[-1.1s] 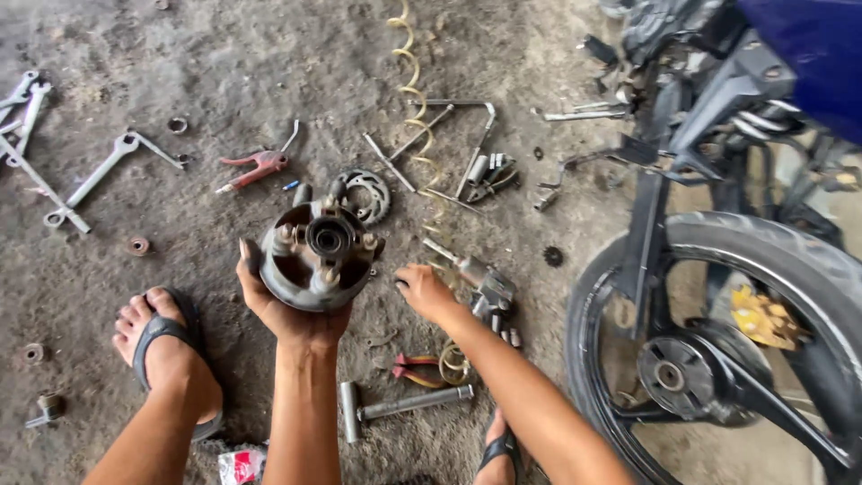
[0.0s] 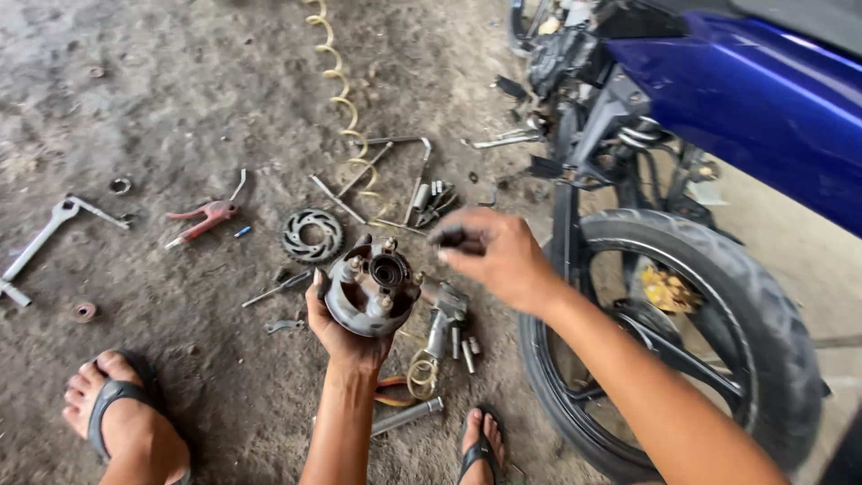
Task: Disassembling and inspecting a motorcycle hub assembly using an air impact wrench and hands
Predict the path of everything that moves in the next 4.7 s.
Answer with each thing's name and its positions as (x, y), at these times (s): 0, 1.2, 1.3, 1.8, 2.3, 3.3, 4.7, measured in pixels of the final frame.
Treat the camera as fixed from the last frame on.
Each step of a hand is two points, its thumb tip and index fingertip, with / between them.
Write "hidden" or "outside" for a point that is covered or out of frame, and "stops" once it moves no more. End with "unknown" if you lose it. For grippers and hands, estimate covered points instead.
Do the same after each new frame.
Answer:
grey metal sprocket hub with studs: (372, 287) (441, 311) (439, 310) (440, 307) (428, 310) (431, 307) (302, 284)
small metal nut: (436, 241) (489, 313) (489, 312) (489, 307) (474, 312) (471, 305) hidden
left hand: (316, 262)/(355, 256) (406, 272)/(437, 274) (403, 273)/(433, 273) (404, 274)/(431, 274) (398, 267)/(423, 274) (386, 275)/(422, 269) (247, 264)/(288, 253)
right hand: (441, 261)/(432, 238) (502, 317)/(496, 305) (500, 314)/(500, 308) (498, 298)/(505, 311) (482, 322)/(478, 309) (478, 307)/(489, 322) (338, 328)/(338, 320)

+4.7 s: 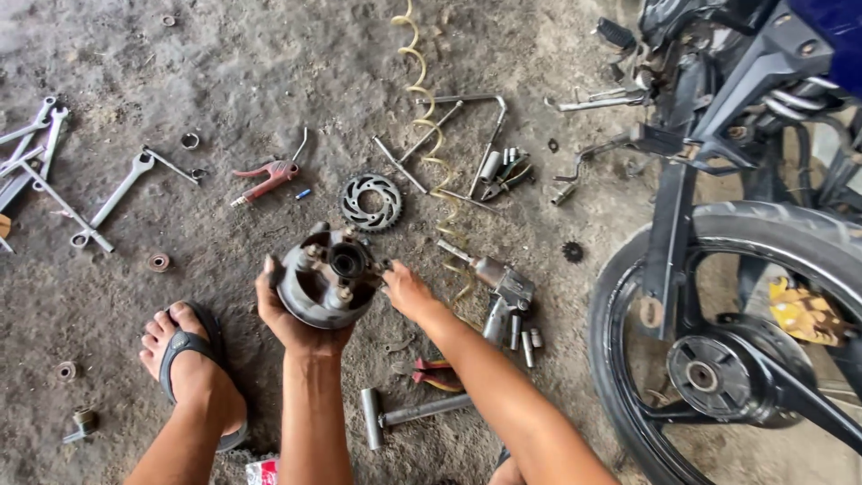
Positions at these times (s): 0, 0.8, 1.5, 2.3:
grey metal sprocket hub with studs: (329, 276) (415, 283) (494, 339) (504, 353)
small metal nut: (384, 273) (503, 224) (575, 327) (567, 333)
left hand: (263, 250)/(312, 237) (362, 244)/(405, 238) (449, 289)/(493, 291) (460, 296)/(499, 300)
right hand: (383, 290)/(385, 281) (514, 222)/(509, 219) (579, 326)/(575, 302) (581, 324)/(577, 299)

